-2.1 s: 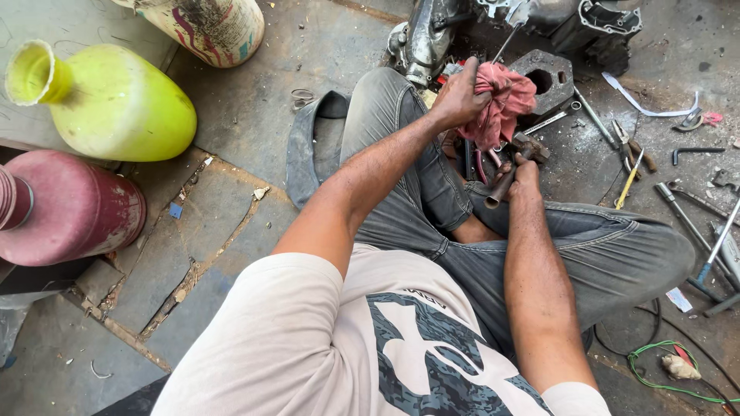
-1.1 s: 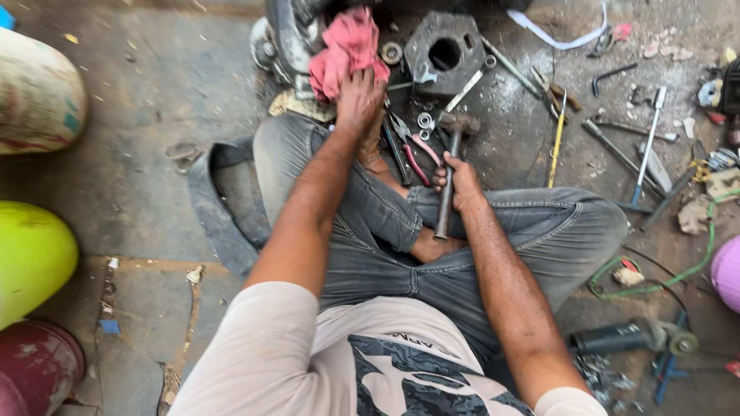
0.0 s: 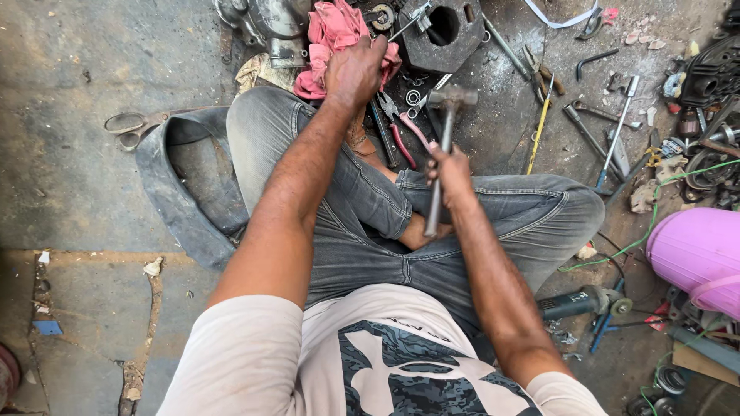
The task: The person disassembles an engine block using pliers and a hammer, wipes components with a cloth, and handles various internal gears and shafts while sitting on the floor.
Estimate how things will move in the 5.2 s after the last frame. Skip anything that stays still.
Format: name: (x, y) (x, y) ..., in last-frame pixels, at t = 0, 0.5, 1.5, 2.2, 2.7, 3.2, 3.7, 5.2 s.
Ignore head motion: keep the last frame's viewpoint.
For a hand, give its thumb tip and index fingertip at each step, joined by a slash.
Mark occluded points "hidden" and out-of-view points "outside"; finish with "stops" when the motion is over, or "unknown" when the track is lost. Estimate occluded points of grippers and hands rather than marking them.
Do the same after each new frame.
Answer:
pink cloth rag: (333, 42) (337, 50) (337, 50) (331, 56) stops
steel-handled sledge hammer: (444, 148) (523, 52) (457, 72) (471, 61) (532, 36) (585, 29) (575, 35) (462, 54)
thin metal shaft with broken aluminium casting: (414, 20) (422, 25) (413, 53) (420, 32) (423, 34) (420, 33) (421, 33) (413, 35)
left hand: (380, 58)/(378, 45) (390, 58)/(384, 44) (390, 65)/(388, 57) (383, 60)/(379, 51) stops
right hand: (434, 142)/(435, 144) (519, 61)/(504, 52) (451, 82)/(458, 104) (467, 74)/(465, 87) (513, 56)/(505, 58) (566, 49)/(546, 43) (568, 54)/(539, 63) (453, 70)/(459, 87)

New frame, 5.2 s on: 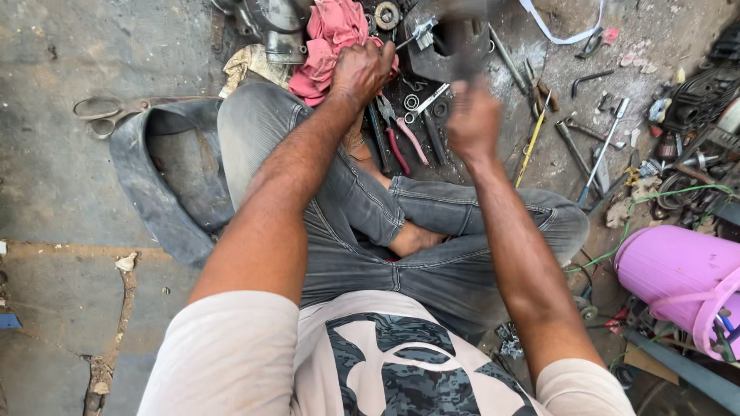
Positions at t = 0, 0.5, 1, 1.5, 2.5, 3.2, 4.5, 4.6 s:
pink cloth rag: (328, 43) (329, 44) (329, 40) (331, 35) (408, 174) (409, 207) (352, 105) (351, 104)
steel-handled sledge hammer: (467, 64) (540, 50) (516, 60) (453, 116) (454, 133) (430, 154) stops
thin metal shaft with broken aluminium casting: (417, 35) (419, 38) (410, 41) (412, 32) (447, 102) (467, 188) (446, 131) (448, 120)
left hand: (385, 59)/(379, 51) (382, 58)/(377, 53) (385, 56)/(380, 47) (386, 54)/(380, 38) (394, 151)/(416, 120) (396, 207)/(427, 187) (401, 142)/(401, 135) (388, 141)/(399, 125)
right hand: (458, 81)/(460, 96) (515, 86)/(500, 84) (507, 91)/(494, 98) (457, 119)/(442, 138) (476, 110)/(474, 96) (488, 193)/(489, 170) (465, 131)/(458, 119) (465, 126)/(461, 113)

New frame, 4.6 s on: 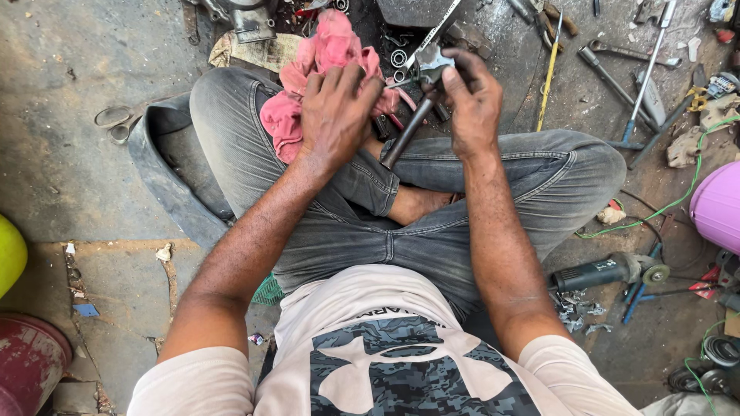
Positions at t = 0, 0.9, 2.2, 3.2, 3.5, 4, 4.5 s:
pink cloth rag: (317, 67) (356, 52) (362, 44) (1, 13) (65, 48) (355, 89) (333, 137)
steel-handled sledge hammer: (425, 109) (440, 99) (429, 58) (490, 242) (501, 233) (556, 91) (555, 111)
left hand: (365, 101)/(371, 80) (345, 9)/outside (355, 2)/outside outside outside (366, 71)/(369, 49) (370, 185)/(367, 163)
right hand: (446, 69)/(441, 55) (450, 84)/(461, 84) (408, 83)/(421, 89) (472, 254)/(468, 256) (482, 239)/(479, 240) (535, 90)/(535, 92) (529, 119)/(529, 116)

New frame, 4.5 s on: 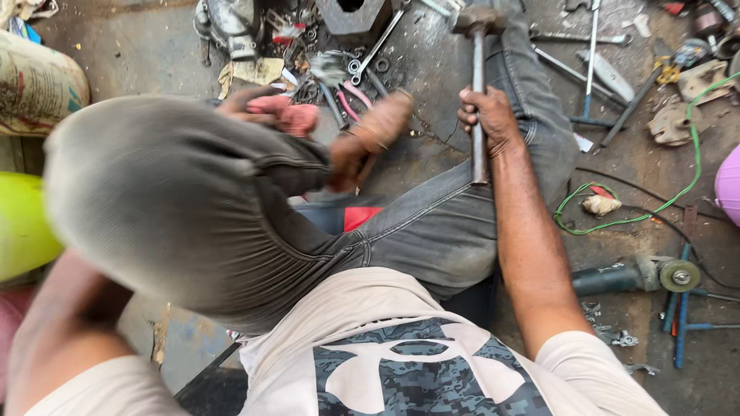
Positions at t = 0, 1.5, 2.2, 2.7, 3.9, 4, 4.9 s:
pink cloth rag: (284, 114) (322, 126) (325, 120) (325, 129) (290, 131) (290, 135) (296, 139)
steel-handled sledge hammer: (479, 79) (436, 105) (425, 100) stops
thin metal shaft with broken aluminium casting: hidden (343, 42) (340, 39) (344, 45) (302, 63) (298, 66) (291, 72)
left hand: (320, 160)/(322, 144) (327, 71)/(330, 69) (325, 69)/(313, 64) (327, 74)/(328, 71) (282, 94)/(278, 88) (280, 100)/(275, 92) (285, 115)/(280, 110)
right hand: (462, 93)/(466, 94) (438, 141)/(453, 138) (431, 141)/(452, 136) (429, 143)/(449, 139) (430, 145)/(449, 141) (429, 146)/(448, 143) (423, 146)/(444, 144)

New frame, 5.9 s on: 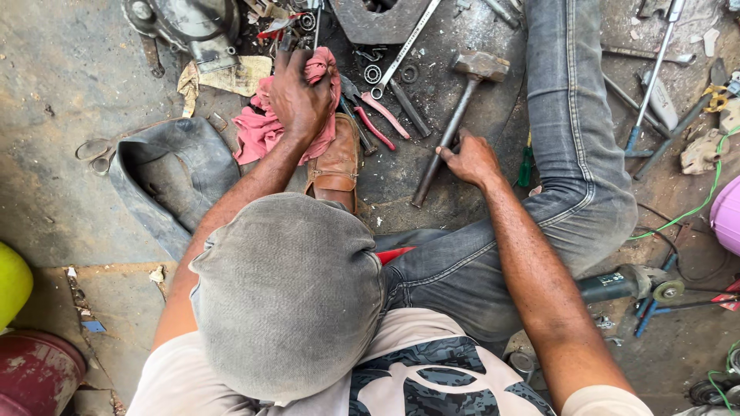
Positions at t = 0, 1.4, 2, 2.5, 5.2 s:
pink cloth rag: (275, 113) (291, 125) (283, 122) (276, 106) hidden
thin metal shaft with broken aluminium casting: (318, 17) (317, 37) (323, 38) hidden hidden
left hand: (328, 72)/(311, 58) (319, 73)/(303, 59) (325, 78)/(310, 58) (348, 76)/(333, 25) unknown

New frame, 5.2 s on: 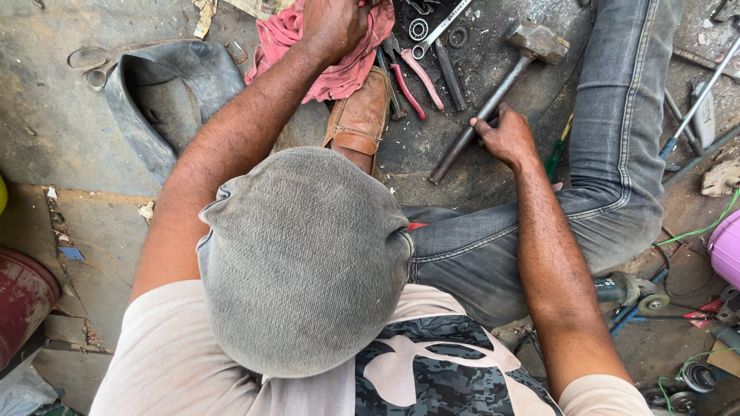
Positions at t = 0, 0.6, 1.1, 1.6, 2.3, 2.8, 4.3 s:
pink cloth rag: hidden hidden (321, 50) (321, 58) (319, 82) (294, 105) (273, 100)
thin metal shaft with broken aluminium casting: hidden hidden hidden outside (347, 36) (292, 101) (279, 110)
right hand: (475, 123)/(488, 120) (475, 124)/(488, 122) (475, 121)/(491, 118) (475, 123)/(489, 121) (475, 124)/(488, 123) (477, 123)/(496, 122) (398, 54)/(414, 25)

